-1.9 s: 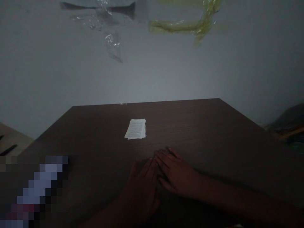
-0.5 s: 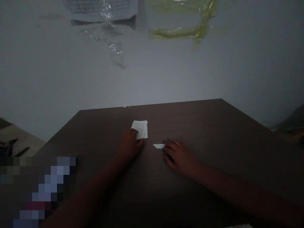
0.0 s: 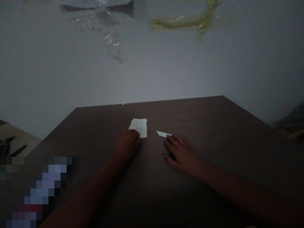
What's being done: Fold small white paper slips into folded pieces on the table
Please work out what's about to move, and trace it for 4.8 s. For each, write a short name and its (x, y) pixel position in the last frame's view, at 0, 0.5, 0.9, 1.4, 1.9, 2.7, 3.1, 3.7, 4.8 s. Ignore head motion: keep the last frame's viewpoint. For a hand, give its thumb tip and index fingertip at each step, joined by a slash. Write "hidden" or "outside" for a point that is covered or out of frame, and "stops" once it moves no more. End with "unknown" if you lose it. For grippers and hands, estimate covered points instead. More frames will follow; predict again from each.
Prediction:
white printed paper slip: (137, 129) (134, 129) (146, 149) (156, 164) (155, 158) (160, 160) stops
left hand: (137, 136)/(139, 139) (136, 137)/(138, 140) (152, 158)/(156, 161) (150, 177)/(157, 173) (154, 183)/(161, 164) (148, 171)/(156, 169) (145, 170)/(157, 165) (145, 171)/(156, 166) (149, 167)/(155, 165)
right hand: (164, 155)/(162, 142) (165, 155)/(161, 142) (163, 161)/(155, 152) (166, 162)/(160, 161) (170, 156)/(167, 156) (166, 166)/(159, 167) (166, 166)/(159, 166) (166, 170)/(157, 168) (165, 170)/(157, 169)

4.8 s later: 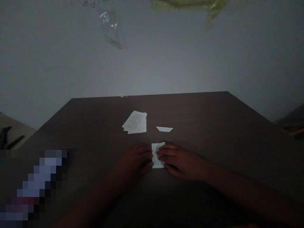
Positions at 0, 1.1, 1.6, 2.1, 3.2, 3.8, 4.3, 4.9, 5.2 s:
left hand: (148, 162)/(153, 160) (151, 162)/(157, 153) (151, 162)/(157, 152) (152, 161)/(157, 152) (146, 160)/(156, 152) (151, 158)/(156, 153) (151, 159)/(156, 153) (151, 162)/(160, 160) (154, 163)/(161, 160)
right hand: (164, 165)/(155, 164) (161, 168)/(155, 163) (166, 149)/(161, 152) (164, 147)/(163, 149) (167, 165)/(161, 148) (165, 152)/(161, 148) (167, 172)/(160, 149) (168, 165)/(164, 166) (167, 153)/(166, 154)

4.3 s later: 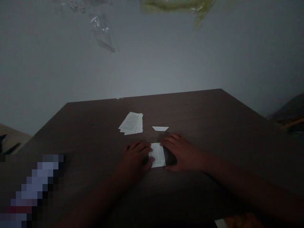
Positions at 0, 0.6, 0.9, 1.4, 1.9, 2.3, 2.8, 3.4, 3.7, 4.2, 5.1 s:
left hand: (149, 159)/(154, 152) (149, 162)/(158, 160) (152, 163)/(159, 159) (154, 164)/(159, 160) (153, 163)/(159, 158) stops
right hand: (165, 171)/(158, 149) (165, 164)/(162, 165) (164, 152)/(163, 153) (166, 146)/(164, 144) (166, 145)/(166, 143) (166, 148)/(166, 146) (162, 167)/(160, 158) (167, 145)/(168, 144) (163, 166)/(163, 160) (163, 158)/(165, 154) (166, 145)/(169, 144)

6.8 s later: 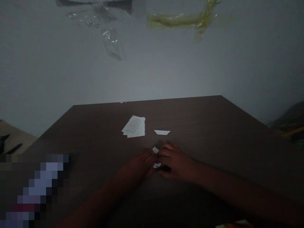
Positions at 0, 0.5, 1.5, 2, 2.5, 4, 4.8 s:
left hand: (149, 166)/(159, 162) (151, 161)/(156, 166) (147, 158)/(153, 165) (147, 160)/(156, 164) (146, 157)/(153, 157) (146, 162)/(150, 166) (150, 162)/(153, 171)
right hand: (157, 171)/(155, 165) (162, 161)/(160, 164) (171, 147)/(170, 149) (166, 154)/(164, 158) (164, 156)/(163, 161) (159, 162)/(160, 167) (162, 160)/(161, 165)

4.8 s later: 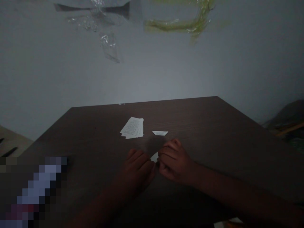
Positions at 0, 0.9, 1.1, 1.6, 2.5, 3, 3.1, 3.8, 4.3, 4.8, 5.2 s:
white printed paper slip: (155, 158) (153, 161) (152, 156) (150, 154) (155, 159) (155, 156) stops
left hand: (148, 163)/(151, 172) (148, 164)/(150, 173) (143, 161)/(146, 168) (151, 171)/(151, 170) (148, 179)/(159, 164) (148, 174)/(157, 162) (148, 174)/(157, 162) (147, 174)/(157, 164) (146, 174)/(157, 163) (145, 173)/(156, 165) (143, 167)/(152, 163)
right hand: (160, 160)/(159, 166) (159, 159)/(157, 164) (166, 147)/(164, 151) (166, 148)/(165, 149) (160, 155)/(160, 155) (163, 154)/(163, 155) (163, 155)/(162, 156) (164, 157)/(165, 161) (163, 158)/(166, 162) (161, 162)/(155, 163) (161, 164)/(154, 163)

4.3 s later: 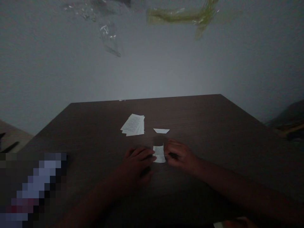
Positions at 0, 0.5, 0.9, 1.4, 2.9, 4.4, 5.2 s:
left hand: (147, 171)/(158, 160) (145, 170)/(156, 162) (143, 164)/(153, 160) (141, 166)/(154, 155) (146, 170)/(156, 165) (143, 175)/(153, 173) (140, 174)/(152, 171)
right hand: (164, 155)/(166, 160) (162, 159)/(156, 160) (161, 161)/(155, 160) (160, 163)/(158, 164) (160, 168)/(155, 167) (160, 163)/(157, 167) (159, 163)/(152, 161)

